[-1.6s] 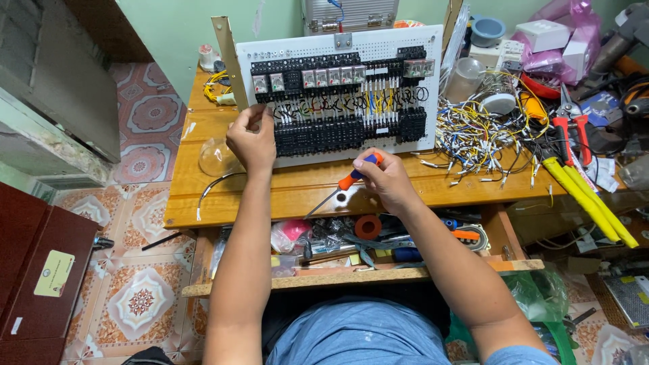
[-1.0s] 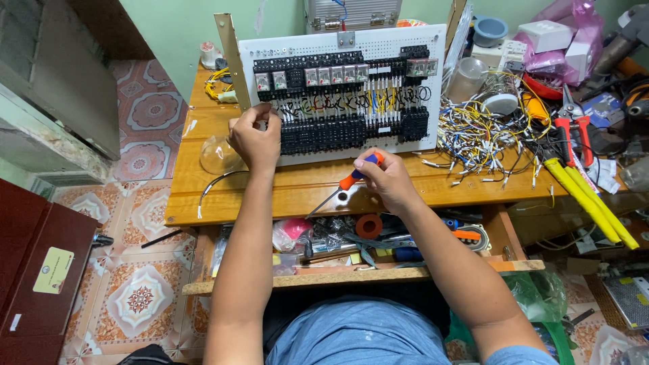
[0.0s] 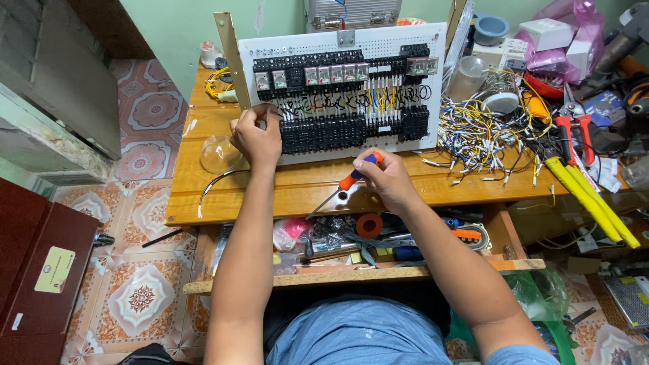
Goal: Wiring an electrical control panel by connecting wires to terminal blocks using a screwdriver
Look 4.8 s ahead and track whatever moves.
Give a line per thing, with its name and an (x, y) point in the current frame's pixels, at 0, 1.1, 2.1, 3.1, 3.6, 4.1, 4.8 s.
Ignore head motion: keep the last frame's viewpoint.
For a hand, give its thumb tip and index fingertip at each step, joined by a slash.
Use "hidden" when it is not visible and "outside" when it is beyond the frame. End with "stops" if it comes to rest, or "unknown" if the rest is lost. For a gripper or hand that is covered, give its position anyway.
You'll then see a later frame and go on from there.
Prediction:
orange and blue screwdriver: (348, 182) (346, 184) (345, 186) (339, 155) (284, 104) (270, 101) hidden
right hand: (353, 164)/(355, 165) (352, 165)/(354, 167) (352, 167)/(354, 168) (353, 155)/(354, 140) (281, 113)/(289, 96) (266, 109)/(269, 89) (253, 114)/(242, 101)

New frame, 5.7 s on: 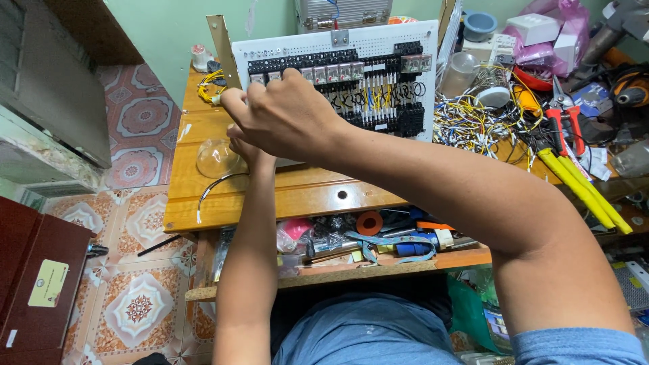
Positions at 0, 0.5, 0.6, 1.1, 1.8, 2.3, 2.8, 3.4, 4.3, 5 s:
orange and blue screwdriver: hidden hidden hidden hidden (348, 147) (375, 182) (370, 185) (366, 188) stops
left hand: (260, 168)/(258, 169) (257, 175)/(254, 175) (257, 175)/(254, 175) (264, 127)/(260, 126) (272, 120)/(266, 117) (270, 120)/(265, 118) (269, 123)/(265, 119) (268, 122)/(265, 124) stops
right hand: (238, 122)/(249, 105) (252, 113)/(237, 106) (249, 116)/(237, 108) (250, 131)/(244, 126) (359, 137)/(361, 131) (378, 150)/(376, 163) (368, 156)/(369, 165) (364, 160)/(367, 169) (362, 164)/(364, 171) (361, 165)/(364, 173)

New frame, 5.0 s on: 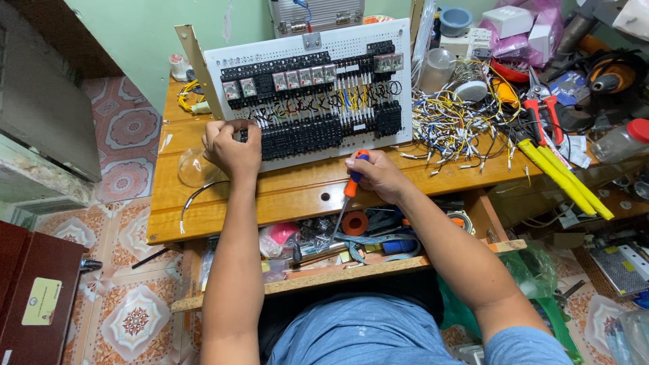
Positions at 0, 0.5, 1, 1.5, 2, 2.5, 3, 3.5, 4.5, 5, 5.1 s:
orange and blue screwdriver: (351, 189) (350, 189) (351, 190) (420, 150) (474, 108) (449, 118) (431, 138) (438, 129) (432, 135) (433, 135) (436, 131)
right hand: (345, 163)/(348, 171) (344, 163)/(348, 170) (344, 162)/(346, 171) (421, 103)/(414, 127) (458, 118)/(460, 119) (445, 128)/(444, 121) (433, 150)/(426, 141) (439, 140)/(432, 135) (433, 149)/(436, 137) (440, 145)/(439, 134) (441, 143)/(440, 132)

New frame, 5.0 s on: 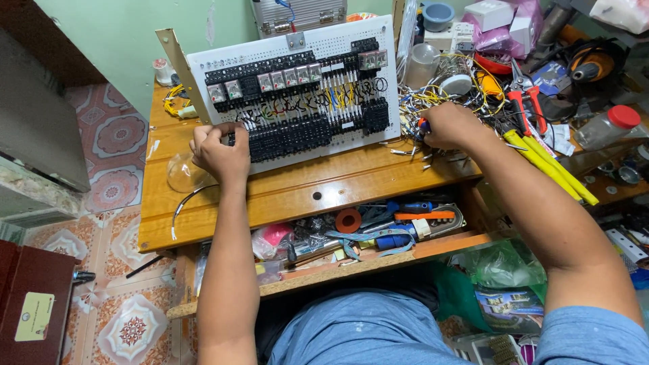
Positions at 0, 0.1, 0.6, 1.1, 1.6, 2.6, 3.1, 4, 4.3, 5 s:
orange and blue screwdriver: (421, 130) (424, 126) (452, 89) (488, 63) (492, 59) (402, 116) (445, 128) (452, 153) (480, 140) (506, 147)
short black wire with white ends: hidden hidden hidden (446, 69) (445, 68) (333, 134) (373, 159) hidden hidden hidden
left hand: (237, 128)/(235, 130) (237, 127)/(235, 130) (237, 128)/(235, 130) (237, 127)/(236, 129) (237, 127)/(236, 129) (312, 157)/(320, 156) (372, 168)/(374, 162) (434, 133)/(445, 124) (431, 155)/(430, 142) (421, 138)/(421, 138)
right hand: (428, 139)/(427, 129) (429, 137)/(428, 126) (444, 96)/(442, 88) (459, 58)/(465, 57) (461, 52)/(466, 49) (376, 113)/(374, 108) (437, 141)/(438, 136) (448, 161)/(448, 152) (469, 145)/(469, 138) (493, 153)/(495, 145)

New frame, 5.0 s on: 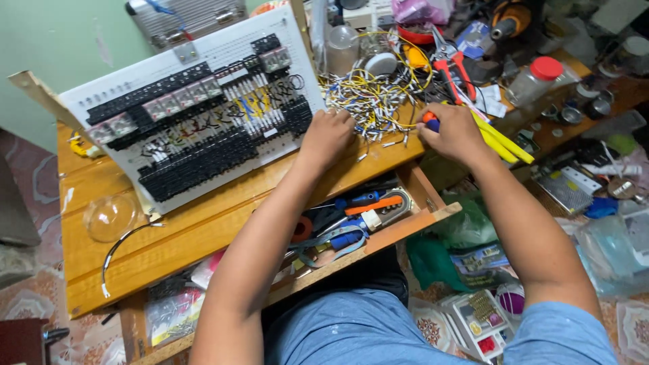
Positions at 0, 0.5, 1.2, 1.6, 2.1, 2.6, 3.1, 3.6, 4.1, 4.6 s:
orange and blue screwdriver: (431, 122) (431, 126) (381, 128) (376, 132) (379, 128) (372, 129) (397, 119) (330, 153) (283, 158) (276, 184)
short black wire with white ends: hidden hidden hidden hidden hidden hidden (377, 140) (292, 164) (248, 167) (256, 192)
left hand: (350, 127)/(350, 127) (344, 124)/(346, 126) (341, 117)/(346, 116) (342, 121)/(345, 120) (346, 123)/(347, 120) (348, 122)/(349, 120) (350, 122)/(346, 124) (274, 163)/(288, 164) (240, 190)/(248, 180) (259, 192)/(257, 178)
right hand: (420, 130)/(421, 121) (419, 132)/(417, 125) (369, 135)/(379, 138) (361, 148)/(374, 145) (373, 140)/(379, 139) (366, 139)/(376, 139) (383, 132)/(393, 139) (305, 165)/(302, 161) (262, 162)/(263, 159) (261, 196)/(258, 197)

